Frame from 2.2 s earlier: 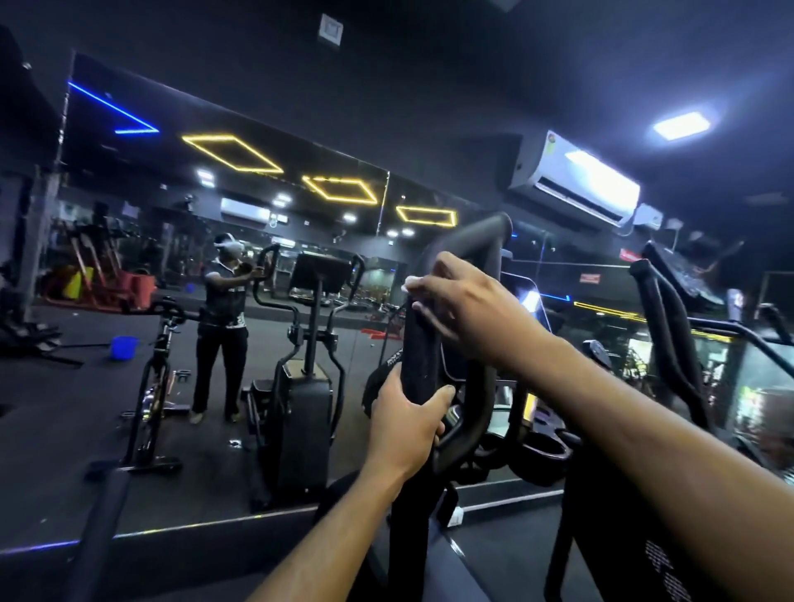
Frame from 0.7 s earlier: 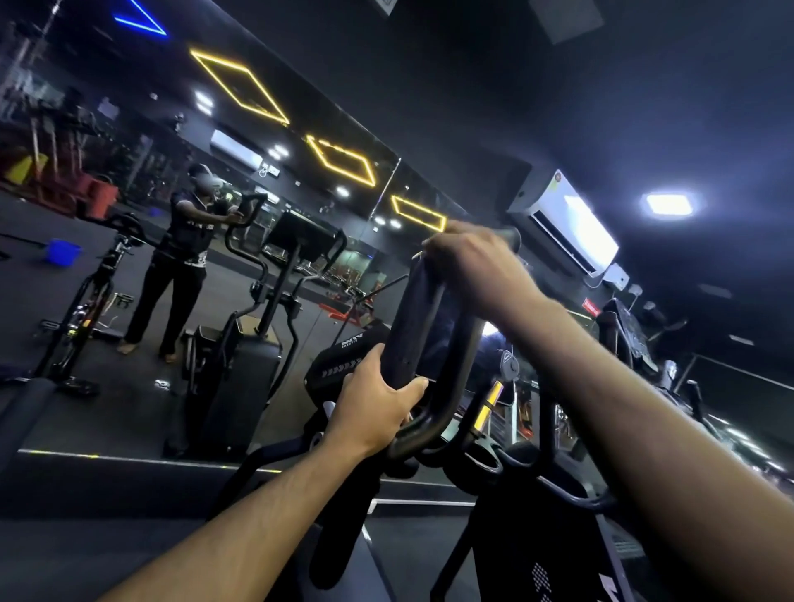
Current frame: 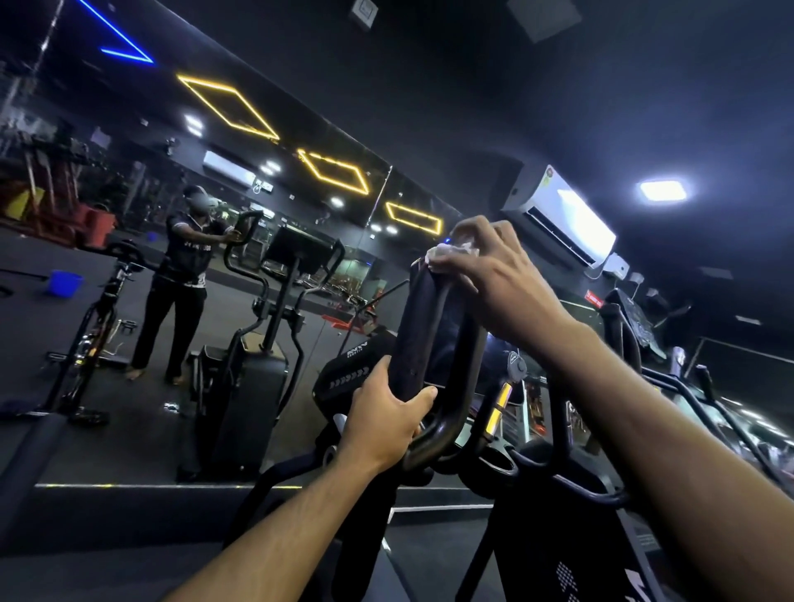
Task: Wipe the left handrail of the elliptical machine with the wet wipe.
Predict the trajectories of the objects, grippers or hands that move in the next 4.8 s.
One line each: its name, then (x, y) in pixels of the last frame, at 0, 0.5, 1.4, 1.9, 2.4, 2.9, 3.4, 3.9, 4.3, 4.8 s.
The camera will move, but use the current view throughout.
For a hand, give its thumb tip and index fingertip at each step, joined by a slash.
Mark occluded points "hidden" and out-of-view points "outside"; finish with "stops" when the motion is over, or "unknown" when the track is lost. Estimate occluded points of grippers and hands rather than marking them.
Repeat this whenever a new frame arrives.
white wet wipe: (447, 254) (443, 240) (432, 248) (427, 269) (419, 289) (409, 313) (394, 342) (404, 359) (394, 371) (384, 418)
left hand: (431, 386)/(420, 376) (432, 387)/(420, 379) (432, 386)/(420, 378) (433, 388)/(420, 382) (436, 392)/(420, 379) (428, 392)/(418, 379) (421, 397)/(418, 382) (419, 412)/(407, 405) (353, 448)/(400, 505) (363, 469)/(397, 512)
right hand: (453, 273)/(434, 259) (456, 243)/(455, 239) (453, 271)/(440, 258) (463, 284)/(439, 262) (429, 300)/(417, 290) (442, 325)/(416, 303) (414, 363)/(393, 349) (426, 369)/(409, 355) (412, 386)/(396, 378) (407, 435)/(387, 415)

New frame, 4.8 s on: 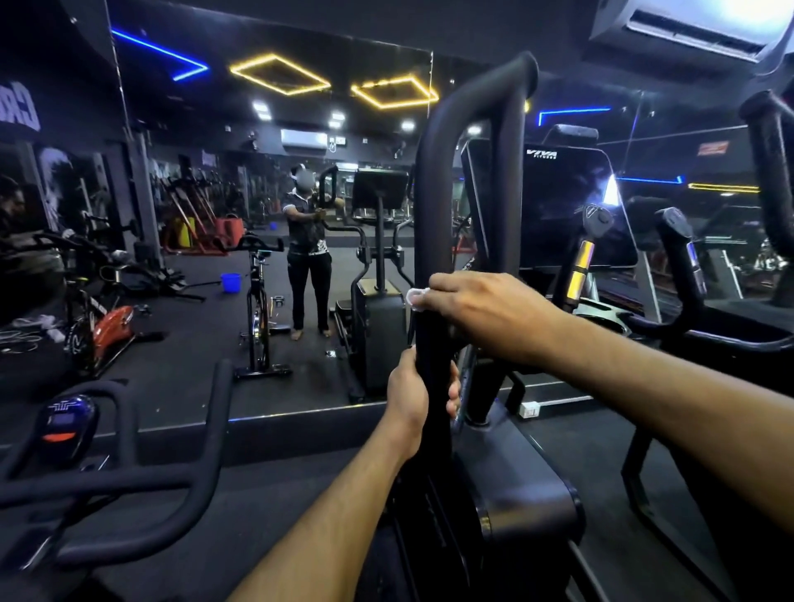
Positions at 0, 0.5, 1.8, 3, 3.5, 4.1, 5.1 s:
white wet wipe: (414, 298) (409, 333) (466, 153) (456, 188) (451, 215) (453, 268) hidden
left hand: (421, 349)/(456, 377) (415, 347)/(449, 374) (416, 141)/(415, 132) (411, 142)/(407, 128) (414, 138)/(409, 126) (383, 288)/(409, 295) (401, 338)/(457, 364)
right hand: (440, 308)/(417, 295) (435, 356)/(415, 343) (474, 148)/(466, 154) (464, 187)/(457, 187) (457, 222)/(455, 215) (464, 263)/(461, 264) (431, 211)/(428, 218)

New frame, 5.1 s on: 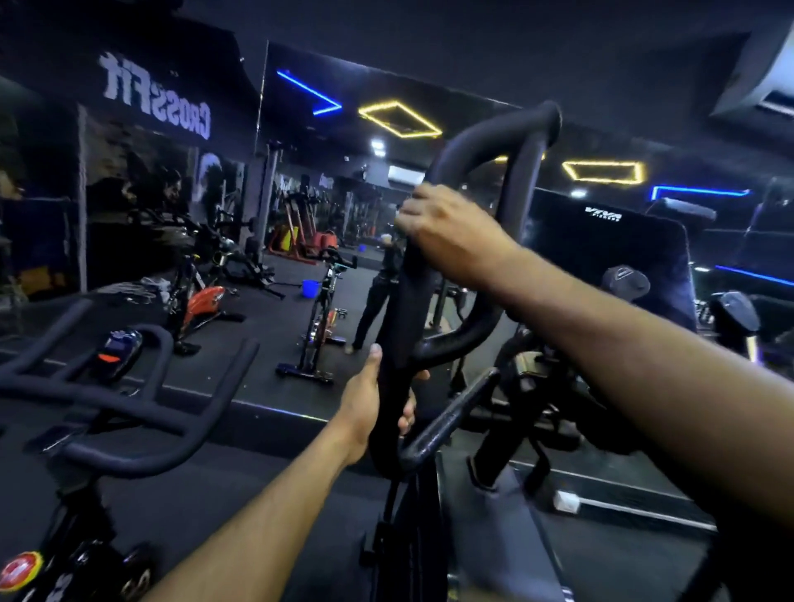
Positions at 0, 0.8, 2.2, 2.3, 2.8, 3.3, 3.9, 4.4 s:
white wet wipe: hidden hidden (421, 370) (423, 358) (432, 395) (423, 395) (398, 386) (373, 349)
left hand: (378, 345)/(428, 386) (378, 345)/(426, 390) (358, 347)/(416, 372) (358, 351)/(411, 364) (359, 394)/(417, 418) (373, 406)/(412, 425) (380, 401)/(411, 417) (381, 405)/(413, 438)
right hand: (416, 225)/(419, 235) (452, 182)/(438, 182) (434, 378)/(430, 364) (430, 367)/(425, 351) (436, 395)/(439, 377) (423, 394)/(424, 376) (401, 392)/(401, 379) (384, 364)/(385, 367)

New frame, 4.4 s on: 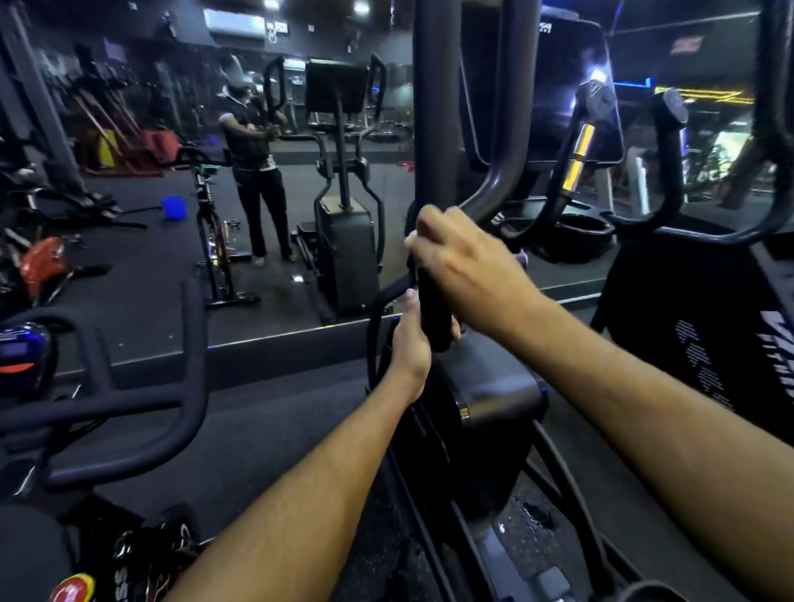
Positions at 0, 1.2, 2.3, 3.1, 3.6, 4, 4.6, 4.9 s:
white wet wipe: (411, 238) outside (468, 248) outside (515, 24) (516, 27) (504, 163) (491, 195)
left hand: (410, 294)/(459, 312) (533, 19)/(544, 6) (512, 37)/(516, 24) (432, 74)/(436, 19) (440, 86)/(436, 29) (432, 94)/(426, 29) (417, 92)/(405, 29) (419, 93)/(405, 29)
right hand: (433, 250)/(427, 253) outside (462, 246)/(476, 243) outside (524, 57)/(497, 76) (519, 73)/(488, 88) (493, 215)/(463, 192) (493, 219)/(462, 189)

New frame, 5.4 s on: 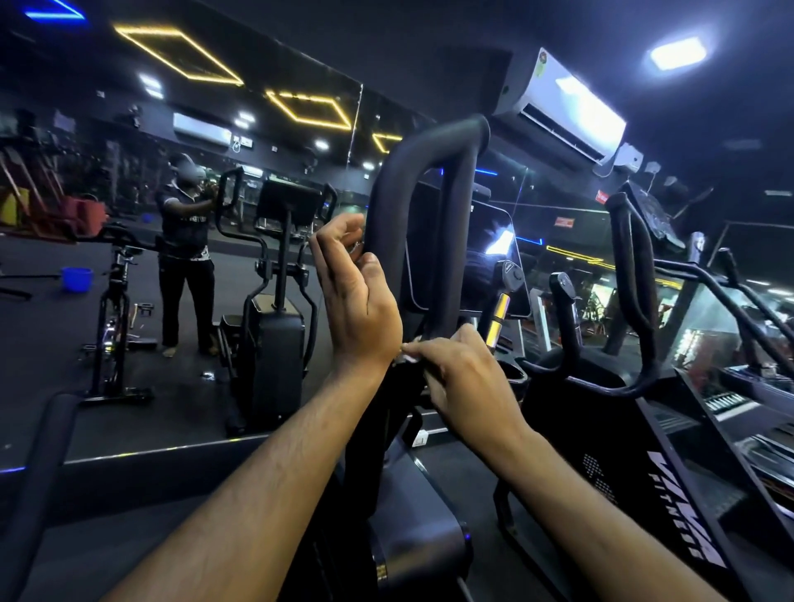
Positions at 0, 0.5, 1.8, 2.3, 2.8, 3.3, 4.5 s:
white wet wipe: (409, 357) (435, 182) (424, 189) (431, 178) (401, 125) (355, 286) (376, 459)
left hand: (367, 264)/(362, 224) (368, 262)/(361, 228) (356, 248)/(354, 220) (352, 249)/(347, 217) (310, 255)/(324, 232) (284, 325)/(330, 306) (309, 418)/(354, 417)
right hand: (420, 361)/(400, 346) (426, 181)/(418, 177) (422, 204)/(416, 191) (425, 176)/(415, 191) (401, 166)/(385, 172) (356, 341)/(352, 347) (379, 492)/(385, 459)

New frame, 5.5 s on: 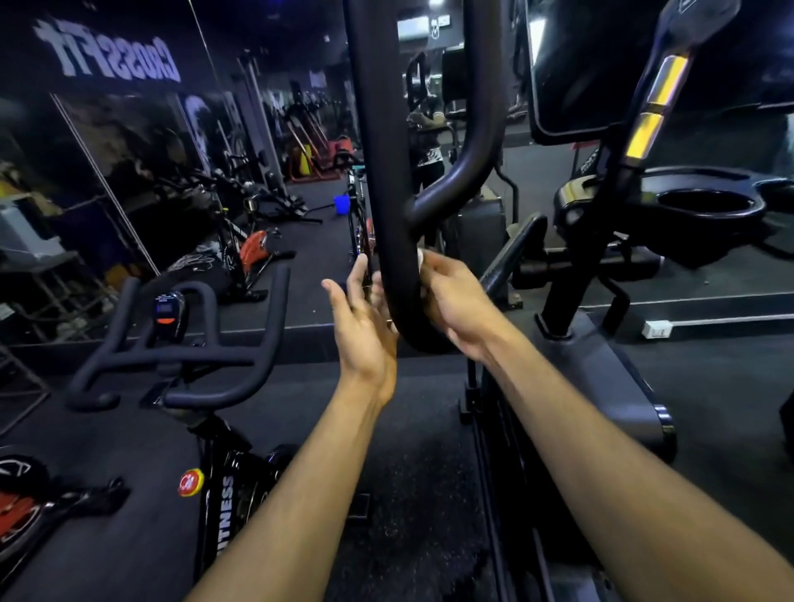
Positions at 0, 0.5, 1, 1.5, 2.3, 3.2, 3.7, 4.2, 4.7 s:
white wet wipe: (421, 261) (434, 297) (455, 333) (448, 329) (365, 272) (393, 385) (303, 449) (328, 404) (345, 346)
left hand: (329, 283)/(368, 257) (356, 300)/(399, 279) (355, 317)/(397, 289) (367, 312)/(407, 302) (307, 352)/(341, 314) (373, 382)/(377, 364) (302, 444)/(296, 425) (327, 398)/(329, 389) (360, 324)/(358, 329)
right hand: (411, 273)/(389, 277) (449, 286)/(439, 270) (465, 339)/(461, 325) (468, 356)/(448, 319) (393, 320)/(397, 291) (383, 388)/(373, 382) (312, 446)/(311, 431) (332, 407)/(335, 393) (358, 343)/(360, 341)

